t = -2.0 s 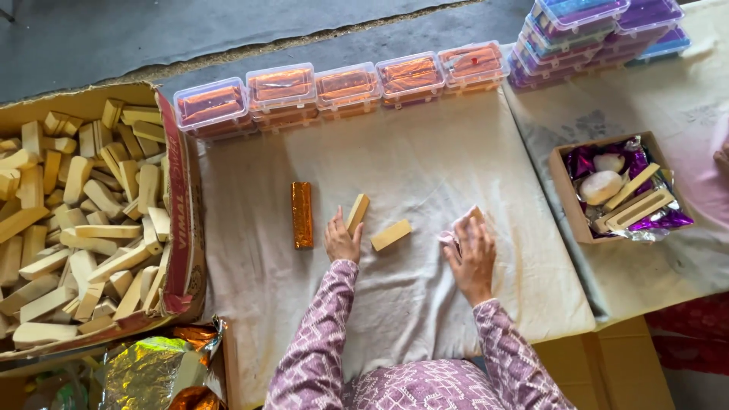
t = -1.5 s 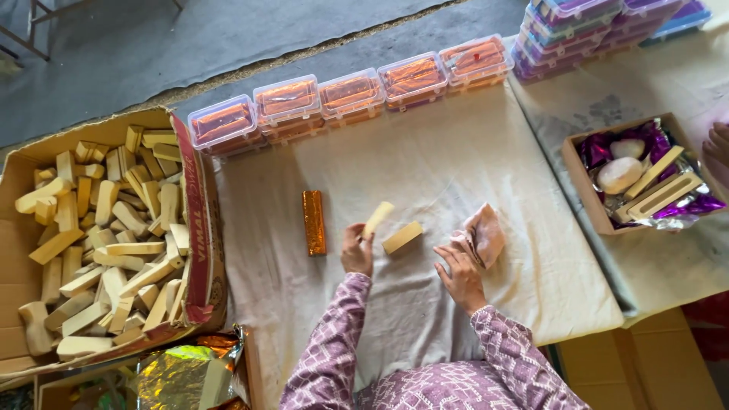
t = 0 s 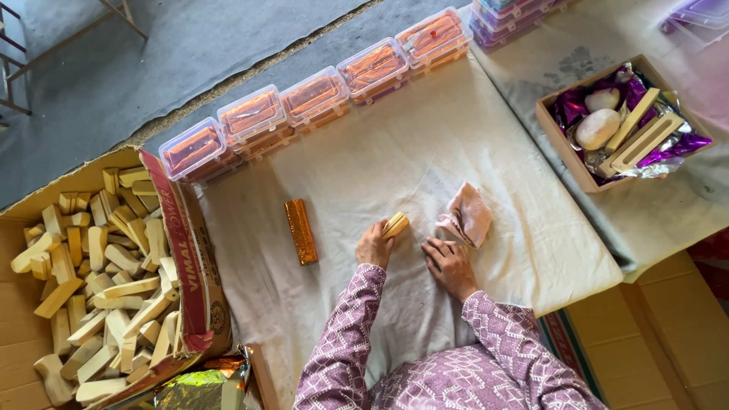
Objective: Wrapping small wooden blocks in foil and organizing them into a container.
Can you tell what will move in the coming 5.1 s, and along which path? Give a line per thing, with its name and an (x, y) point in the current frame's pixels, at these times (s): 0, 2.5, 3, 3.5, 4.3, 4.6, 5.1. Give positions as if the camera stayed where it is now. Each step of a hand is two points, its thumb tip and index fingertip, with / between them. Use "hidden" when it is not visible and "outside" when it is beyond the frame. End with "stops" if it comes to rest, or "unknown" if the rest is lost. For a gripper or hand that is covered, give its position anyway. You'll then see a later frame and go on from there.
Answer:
small pale wooden block: (394, 223) (361, 231) stops
small pale wooden block: (398, 229) (362, 237) stops
flat wooden block: (231, 397) (231, 397) (231, 397) (231, 397) (228, 389) (226, 385) outside
right hand: (427, 259)/(423, 242) (437, 252)/(434, 235) (430, 257)/(427, 245) (433, 235)/(427, 224) (315, 308)/(302, 302) outside outside

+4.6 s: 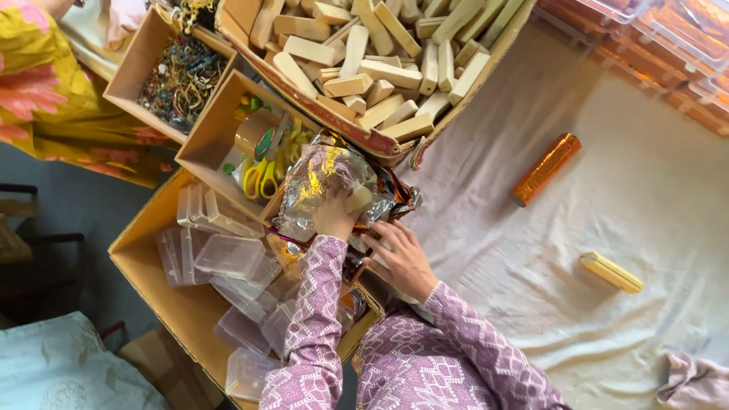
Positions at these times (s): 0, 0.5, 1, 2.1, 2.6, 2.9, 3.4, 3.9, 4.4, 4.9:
orange and silver foil sheet: (360, 239) (359, 230) (359, 239) (608, 319) (680, 369) (670, 361) (633, 362) (612, 347) (621, 345) (629, 339)
flat wooden block: (358, 199) (333, 200) (335, 197) (385, 226) stops
left hand: (357, 212)/(347, 191) (340, 202)/(325, 196) (341, 201)/(326, 196) (506, 293)/(512, 263) (596, 352)/(610, 340) (593, 340)/(597, 340) (598, 318)/(605, 324) (584, 331)/(595, 321) (587, 332)/(593, 327) (586, 319)/(598, 296)
right hand: (366, 259)/(365, 232) (351, 253)/(354, 231) (372, 236)/(371, 227) (627, 354)/(637, 344) (671, 385)/(700, 378) (681, 393)/outside (622, 401)/(626, 394) (641, 380)/(661, 371) (651, 376)/(680, 374) (652, 365)/(688, 365)

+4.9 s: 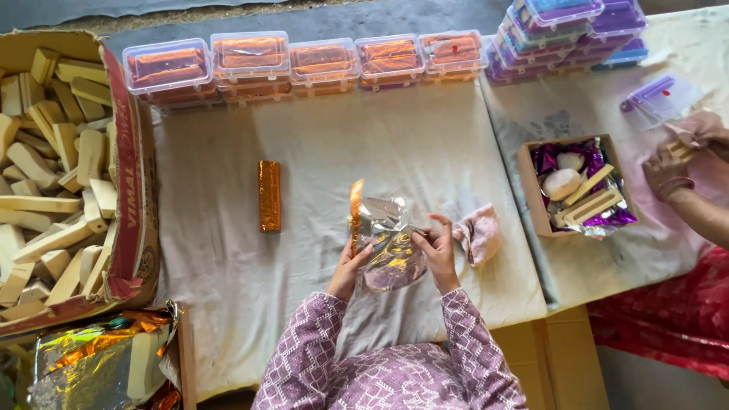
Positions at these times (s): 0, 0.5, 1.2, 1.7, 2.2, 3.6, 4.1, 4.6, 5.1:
small pale wooden block: (360, 215) (360, 215) (360, 215) (366, 215) (371, 216) (369, 235) (380, 228) (375, 234) (376, 239)
small pale wooden block: (360, 221) (360, 221) (360, 221) (367, 221) (373, 221) (367, 241) (376, 234) (373, 240) (375, 244)
orange and silver foil sheet: (388, 237) (381, 222) (379, 243) (364, 235) (319, 213) (360, 211) (361, 207) stops
left hand: (369, 248)/(364, 227) (353, 245)/(336, 222) (361, 259)/(352, 249) (359, 262)/(367, 248) (339, 252)/(341, 236) (387, 287)/(392, 260) (378, 284)/(383, 250) (358, 271)/(351, 243) (358, 246)/(358, 227)
right hand: (415, 235)/(427, 216) (411, 233)/(405, 221) (396, 236)/(401, 213) (393, 228)/(393, 210) (376, 232)/(373, 201) (377, 250)/(377, 230) (383, 242)/(385, 225) (381, 247)/(382, 230) (380, 253)/(377, 233)

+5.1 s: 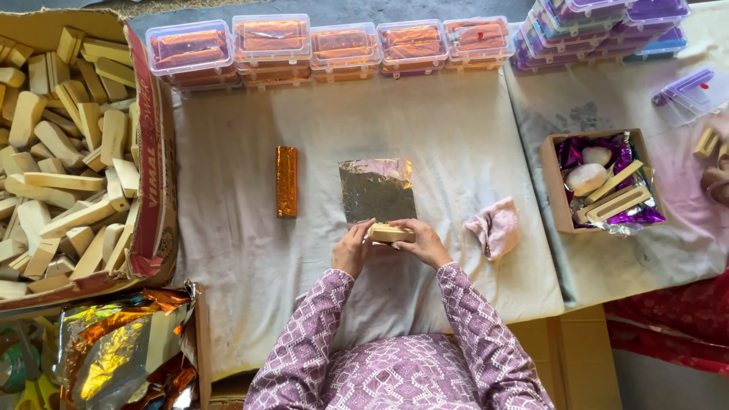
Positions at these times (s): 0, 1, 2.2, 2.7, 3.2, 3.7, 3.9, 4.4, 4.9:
left hand: (371, 238)/(371, 218) (372, 250)/(373, 228) (385, 252)/(373, 225) (377, 245)/(377, 229) (378, 239)/(377, 224) (380, 244)/(381, 224) (370, 237)/(379, 224) stops
right hand: (393, 246)/(390, 225) (393, 246)/(386, 224) (401, 241)/(394, 222) (394, 241)/(392, 222) (396, 234)/(391, 217) (395, 231)/(390, 217) (394, 231)/(389, 217) (389, 244)/(389, 229) (394, 239)/(388, 221)

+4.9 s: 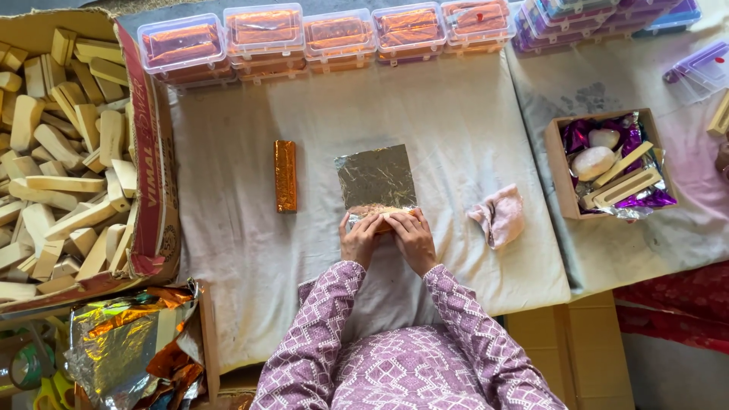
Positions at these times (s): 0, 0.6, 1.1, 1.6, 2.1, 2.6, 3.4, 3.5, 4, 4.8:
left hand: (377, 232)/(381, 215) (377, 229)/(379, 209) (374, 227)/(371, 200) (375, 223)/(377, 201) (377, 225)/(375, 207) (379, 224)/(381, 207) (374, 224)/(379, 205) (376, 224)/(379, 205) (381, 225)/(375, 210) (375, 230)/(377, 201)
right hand: (395, 233)/(388, 215) (393, 223)/(384, 206) (391, 221)/(383, 205) (390, 221)/(383, 205) (387, 227)/(383, 208) (389, 227)/(386, 209) (386, 222)/(386, 206) (387, 222)/(385, 206) (390, 223)/(388, 202) (396, 223)/(384, 193)

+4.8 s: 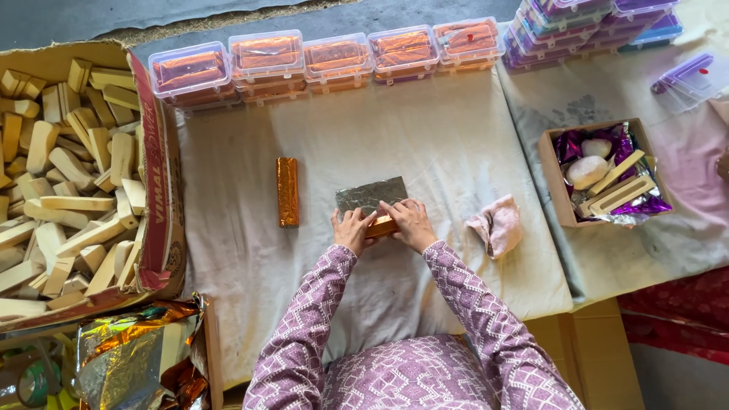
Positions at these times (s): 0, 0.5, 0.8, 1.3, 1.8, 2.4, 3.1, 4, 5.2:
orange and silver foil sheet: (374, 207) (375, 206) (376, 205) (375, 205) (376, 213) (375, 219) stops
left hand: (374, 241)/(375, 212) (373, 232)/(368, 218) (373, 227)/(369, 211) (372, 225)/(364, 205) (371, 223)/(362, 215) (371, 224)/(355, 193) (370, 224)/(356, 190) (367, 220)/(367, 217) (369, 234)/(366, 213)
right hand: (395, 234)/(382, 204) (391, 229)/(388, 210) (391, 226)/(388, 206) (390, 223)/(391, 200) (386, 223)/(390, 207) (385, 225)/(385, 207) (383, 224)/(386, 189) (386, 222)/(389, 212) (384, 220)/(385, 213)

